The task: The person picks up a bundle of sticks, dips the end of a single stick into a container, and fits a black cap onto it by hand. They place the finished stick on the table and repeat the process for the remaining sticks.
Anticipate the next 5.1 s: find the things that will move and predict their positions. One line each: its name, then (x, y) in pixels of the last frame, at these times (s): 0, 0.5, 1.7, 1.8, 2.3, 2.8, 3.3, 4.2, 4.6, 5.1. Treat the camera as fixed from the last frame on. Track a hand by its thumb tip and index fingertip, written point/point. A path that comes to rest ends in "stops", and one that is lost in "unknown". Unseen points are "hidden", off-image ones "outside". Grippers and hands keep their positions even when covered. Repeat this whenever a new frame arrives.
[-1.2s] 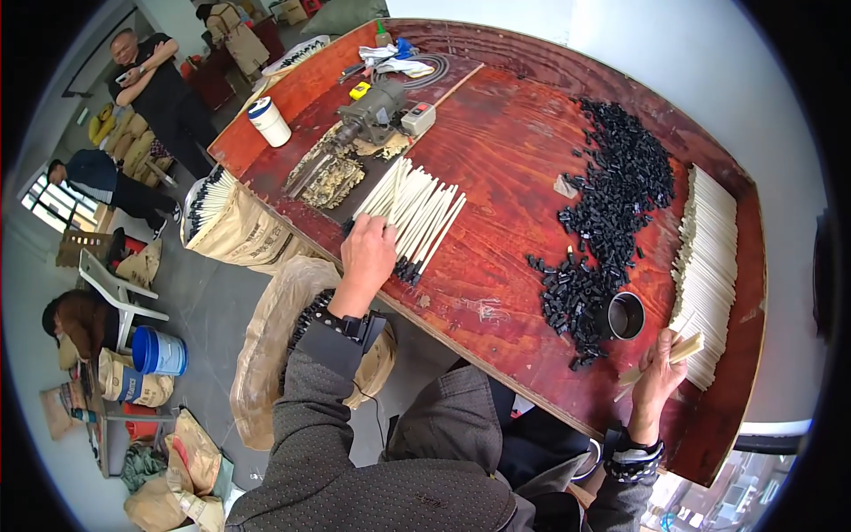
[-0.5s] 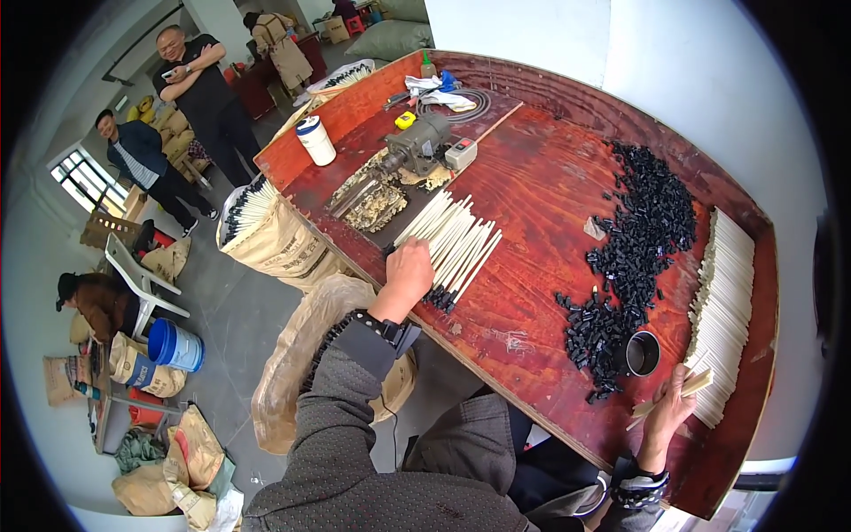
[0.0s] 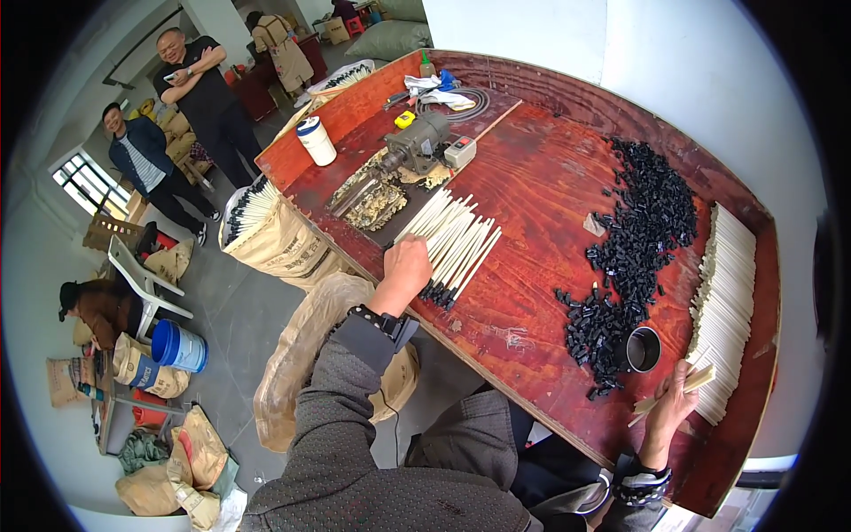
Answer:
bundle of pale wooden sticks: (681, 388) (681, 390) (690, 392) (692, 395) (692, 398) (685, 403) (694, 401) (691, 402) (692, 405) (695, 397)
left hand: (418, 255)/(420, 251) (402, 258)/(401, 256) (497, 328)/(497, 326) (496, 330)/(498, 324) (492, 331)/(495, 324) (556, 368)/(565, 357) (576, 366)/(583, 353) (574, 376)/(573, 372) (568, 379)/(573, 374) (570, 381)/(573, 377)
right hand: (684, 363)/(676, 371) (685, 366)/(677, 378) (698, 368)/(689, 378) (700, 370)/(690, 380) (684, 379)/(680, 377) (679, 385)/(677, 389) (692, 380)/(684, 381) (694, 385)/(685, 388) (694, 384)/(682, 390) (689, 385)/(679, 394)

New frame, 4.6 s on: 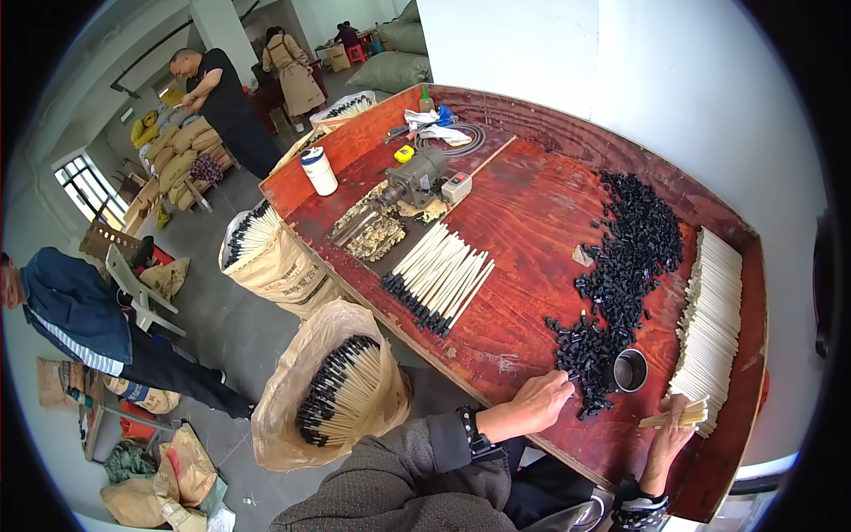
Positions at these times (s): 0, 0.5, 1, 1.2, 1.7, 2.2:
bundle of pale wooden sticks: (681, 416) (683, 409) (679, 410) (676, 412) (692, 403) (656, 370)
right hand: (681, 397)/(670, 404) (676, 398)/(667, 407) (671, 401)/(665, 408) (668, 402)/(663, 410) (675, 393)/(675, 395) (652, 366)/(656, 372)

